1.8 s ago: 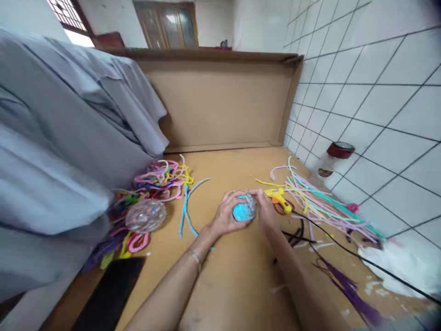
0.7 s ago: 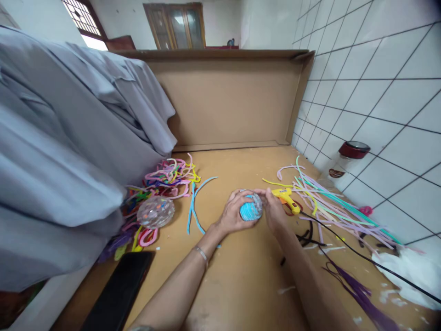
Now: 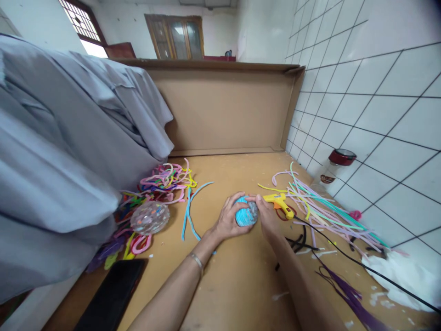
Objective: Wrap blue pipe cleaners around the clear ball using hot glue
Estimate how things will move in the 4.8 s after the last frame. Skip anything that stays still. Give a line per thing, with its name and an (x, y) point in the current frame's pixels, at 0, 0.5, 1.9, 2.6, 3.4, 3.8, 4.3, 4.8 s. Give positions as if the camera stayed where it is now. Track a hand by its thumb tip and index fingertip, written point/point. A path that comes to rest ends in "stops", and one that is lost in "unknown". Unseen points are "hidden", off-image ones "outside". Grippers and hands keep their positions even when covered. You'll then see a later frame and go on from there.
right hand: (257, 194)/(246, 200) (260, 193)/(250, 196) (256, 195)/(248, 196) (257, 194)/(248, 196) (250, 201)/(249, 196) (254, 196)/(251, 199) (256, 194)/(250, 198) (258, 196)/(248, 198)

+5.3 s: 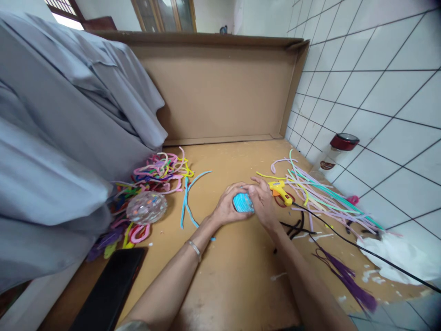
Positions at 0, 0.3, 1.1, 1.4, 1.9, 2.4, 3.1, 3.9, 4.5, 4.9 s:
right hand: (253, 187)/(243, 188) (254, 187)/(245, 188) (253, 178)/(241, 181) (253, 182)/(242, 183) (256, 182)/(245, 182) (254, 184)/(243, 186) (257, 183)/(247, 185) (253, 185)/(244, 186) (249, 189)/(245, 187) (248, 188)/(244, 186)

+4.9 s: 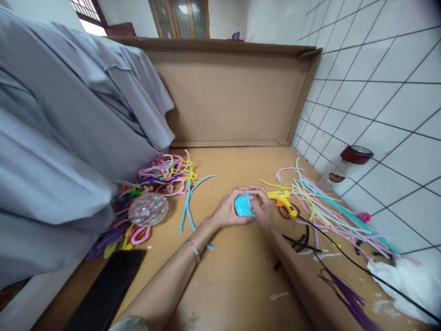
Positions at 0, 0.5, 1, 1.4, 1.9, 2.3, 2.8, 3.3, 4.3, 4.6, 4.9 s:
left hand: (250, 220)/(247, 197) (250, 213)/(246, 192) (246, 209)/(245, 191) (248, 211)/(247, 192) (248, 210)/(248, 192) (248, 209)/(247, 193) (247, 213)/(247, 189) stops

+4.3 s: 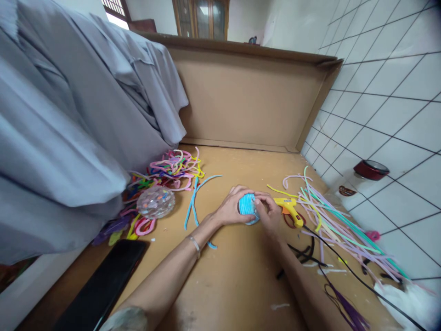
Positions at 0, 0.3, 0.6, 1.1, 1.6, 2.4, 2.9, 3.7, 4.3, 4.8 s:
yellow hot glue gun: (289, 206) (289, 206) (289, 206) (289, 206) (289, 206) (283, 203) (289, 193) (276, 188) stops
left hand: (254, 220)/(254, 194) (253, 223)/(254, 192) (252, 220)/(254, 193) (254, 223)/(257, 198) (255, 225)/(259, 200) (251, 211)/(245, 190) (251, 214)/(246, 190) (253, 217)/(250, 191) stops
right hand: (257, 201)/(254, 200) (257, 201)/(254, 200) (253, 206)/(253, 198) (256, 202)/(253, 199) (259, 197)/(258, 205) (279, 201)/(290, 201) (285, 198)/(292, 200) (277, 195)/(281, 195) stops

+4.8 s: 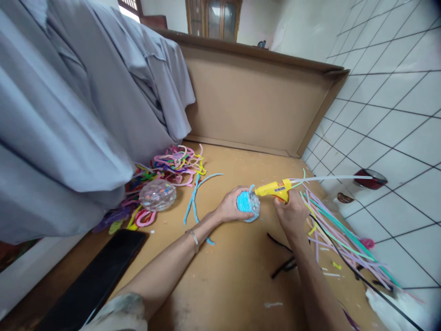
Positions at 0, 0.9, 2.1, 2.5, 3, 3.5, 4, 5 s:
right hand: (280, 196)/(282, 194) (280, 197)/(281, 197) (280, 197)/(282, 198) (280, 197)/(282, 199) (280, 197)/(281, 199) (280, 197)/(282, 198) (280, 197)/(282, 198) (276, 204)/(284, 204)

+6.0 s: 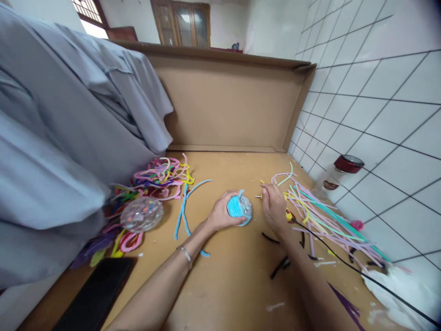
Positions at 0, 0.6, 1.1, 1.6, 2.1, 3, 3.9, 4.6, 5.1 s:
right hand: (264, 190)/(259, 187) (249, 197)/(246, 199) (245, 201)/(243, 202) (245, 204)/(240, 204) stops

